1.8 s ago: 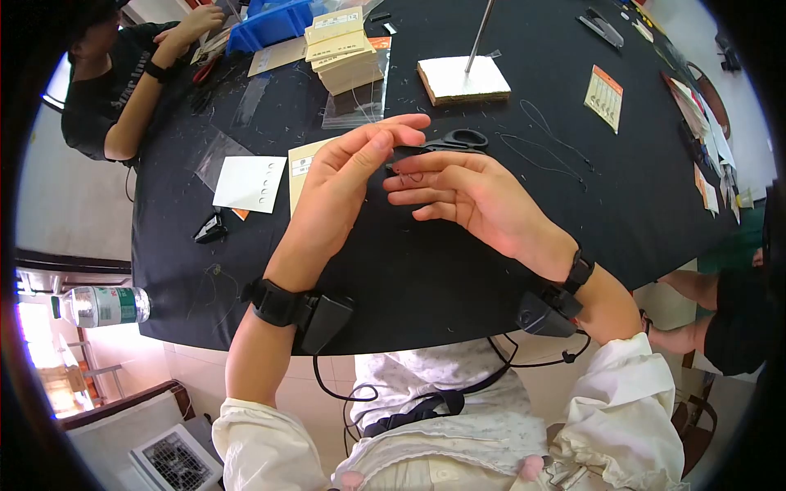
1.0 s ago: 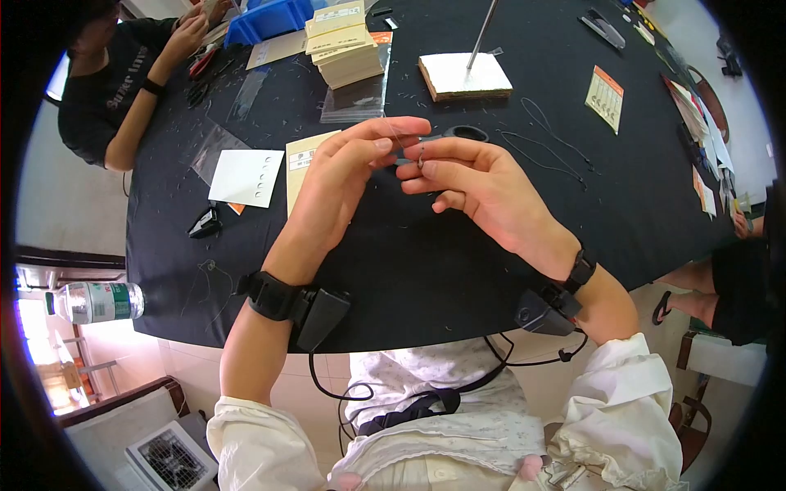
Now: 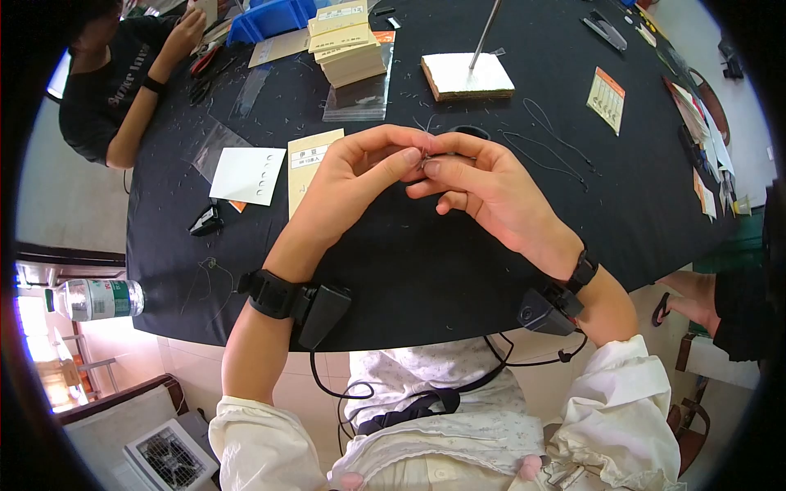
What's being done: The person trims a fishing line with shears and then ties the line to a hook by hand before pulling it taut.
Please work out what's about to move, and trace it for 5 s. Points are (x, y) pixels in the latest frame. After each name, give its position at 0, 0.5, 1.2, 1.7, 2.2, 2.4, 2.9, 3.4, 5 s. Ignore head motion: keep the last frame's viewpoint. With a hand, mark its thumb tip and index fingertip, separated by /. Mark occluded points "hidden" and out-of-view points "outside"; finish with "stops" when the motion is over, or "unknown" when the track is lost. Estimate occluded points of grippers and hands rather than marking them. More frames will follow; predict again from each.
fishing hook with thin dark line: (425, 157) (426, 159) (422, 144) (420, 138) (425, 138) (420, 141) (415, 150) stops
left hand: (414, 152)/(432, 147) (417, 155)/(429, 153) (393, 136)/(414, 134) (391, 132)/(406, 128) (410, 145)/(416, 141) (410, 149)/(414, 144) (414, 160)/(411, 155) (408, 152)/(406, 149) (406, 144)/(409, 142)
right hand: (439, 162)/(417, 150) (437, 163)/(417, 151) (441, 162)/(427, 151) (446, 150)/(430, 126) (446, 145)/(446, 115) (444, 152)/(450, 111) (437, 162)/(444, 117) (433, 167)/(436, 151) (422, 172)/(423, 161)

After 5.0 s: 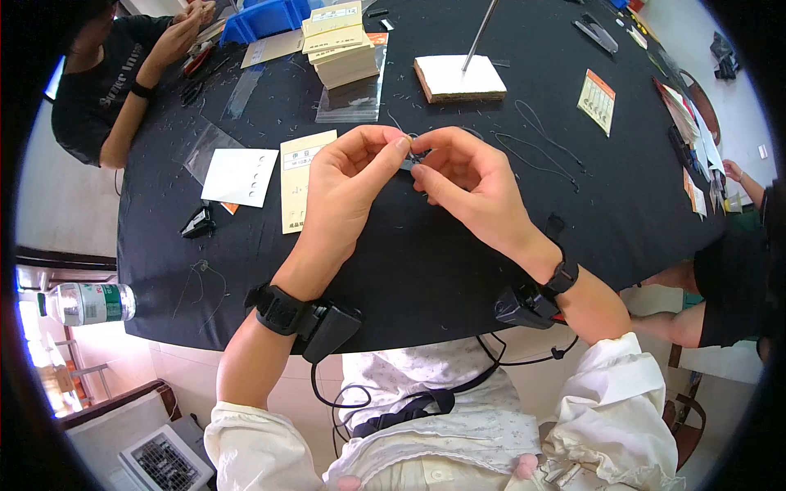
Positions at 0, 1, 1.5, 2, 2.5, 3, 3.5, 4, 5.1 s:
fishing hook with thin dark line: (410, 147) (414, 150) (419, 143) (406, 149) (410, 151) (413, 151) (411, 155) (418, 143) (425, 139)
left hand: (401, 145)/(404, 143) (405, 147)/(411, 146) (413, 154)/(415, 154) (392, 139)/(399, 140) (400, 143)/(405, 142) (402, 144)/(406, 142) (403, 147)/(405, 145) (398, 140)/(402, 137) (393, 138)/(397, 135)
right hand: (417, 173)/(417, 162) (425, 163)/(422, 159) (449, 139)/(440, 122) (424, 166)/(422, 159) (425, 167)/(422, 161) (429, 165)/(430, 162) (423, 173)/(425, 170) (437, 152)/(437, 152) (449, 145)/(441, 139)

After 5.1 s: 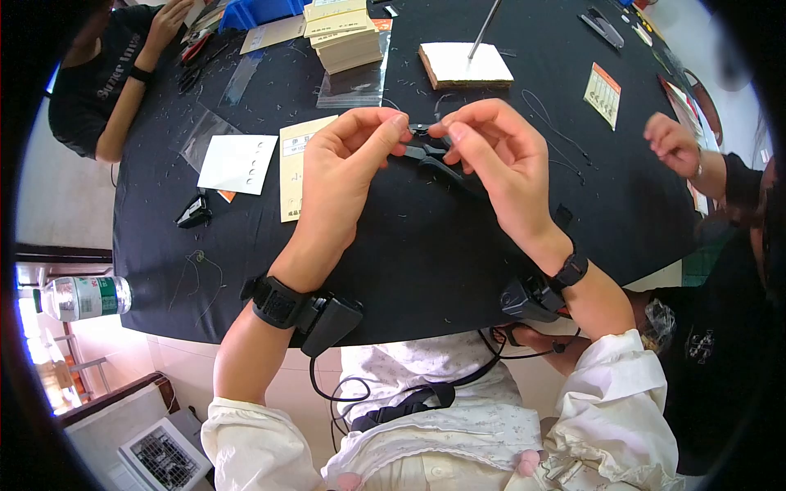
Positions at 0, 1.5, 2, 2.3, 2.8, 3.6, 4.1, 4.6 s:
left hand: (399, 123)/(403, 119) (419, 138)/(424, 123) (426, 141)/(428, 131) (425, 144)/(424, 135) (412, 132)/(409, 135) (408, 132)/(408, 132) (419, 132)/(422, 130) (416, 125)/(422, 125)
right hand: (458, 130)/(450, 124) (453, 138)/(438, 128) (468, 128)/(448, 125) (470, 126)/(450, 123) (458, 132)/(445, 124) (453, 145)/(457, 140) (455, 134)/(449, 127) (448, 138)/(444, 133)

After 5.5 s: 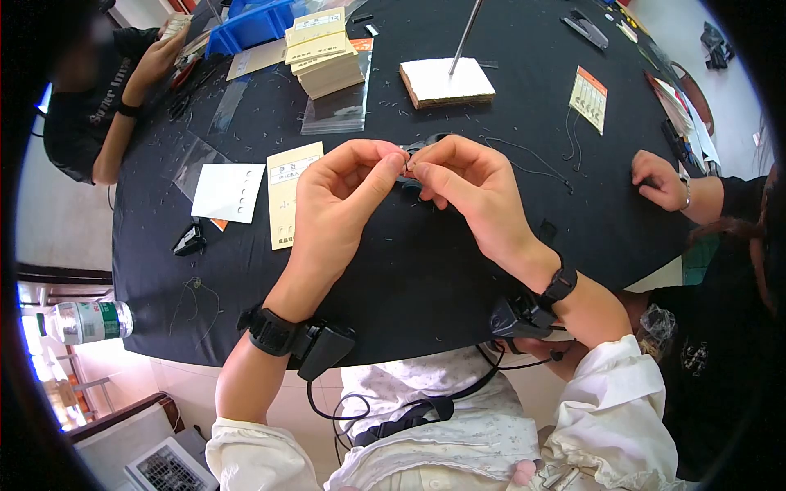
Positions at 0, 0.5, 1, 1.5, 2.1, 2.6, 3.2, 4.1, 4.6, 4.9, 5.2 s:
fishing hook with thin dark line: (407, 162) (403, 165) (407, 164) (409, 168) (411, 166) (411, 166) (408, 167) (401, 171) (363, 242) (395, 176) (406, 181)
left hand: (395, 160)/(401, 155) (391, 161)/(397, 158) (391, 160)/(404, 156) (394, 163)/(405, 159) (397, 163)/(409, 159) (399, 165)/(409, 158) (362, 150)/(399, 143) (268, 126)/(313, 99) (203, 116)/(291, 54) (237, 133)/(304, 66) (376, 193)/(389, 166)

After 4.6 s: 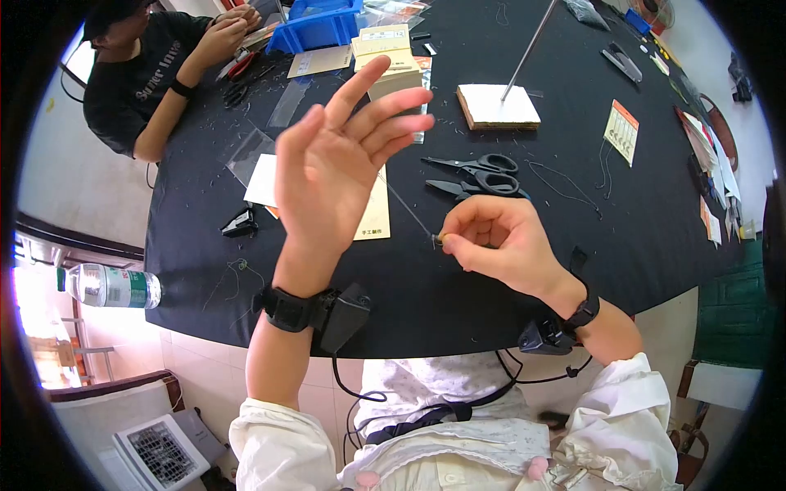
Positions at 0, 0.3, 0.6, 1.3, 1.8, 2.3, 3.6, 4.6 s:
fishing hook with thin dark line: (432, 236) (467, 183) (468, 190) (478, 203) (476, 208) (475, 216) (404, 134) (405, 133)
left hand: (313, 104)/(381, 66) (344, 125)/(401, 80) (441, 198)/(454, 175) (452, 209)/(469, 192) (448, 215)/(459, 202) (453, 218)/(462, 208) (399, 136)/(408, 137) (397, 134)/(408, 134)
right hand: (452, 244)/(450, 236) (490, 195)/(493, 184) (489, 201)/(492, 191) (492, 208)/(486, 205) (491, 214)/(487, 208) (488, 214)/(480, 215) (484, 203)/(496, 184) (489, 198)/(494, 196)

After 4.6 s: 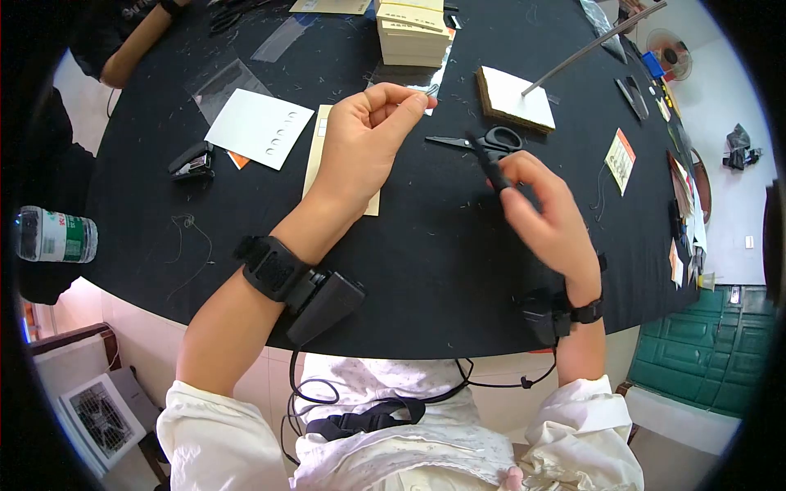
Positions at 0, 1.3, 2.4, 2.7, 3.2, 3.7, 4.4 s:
fishing hook with thin dark line: (430, 98) (448, 115) stops
black needle-nose pliers: (494, 172) (497, 157) (497, 158) (503, 160) (495, 158) (509, 152) (501, 156)
left hand: (422, 97)/(431, 100) (446, 117)/(444, 122) (448, 115)/(441, 124) (448, 119)/(444, 125) (442, 118)/(437, 122) (445, 116)/(442, 118) (447, 122)/(442, 124)
right hand: (505, 196)/(509, 195) (502, 185)/(516, 180) (503, 182)/(516, 180) (506, 185)/(518, 187) (500, 182)/(512, 187) (505, 177)/(523, 175) (503, 178)/(518, 176)

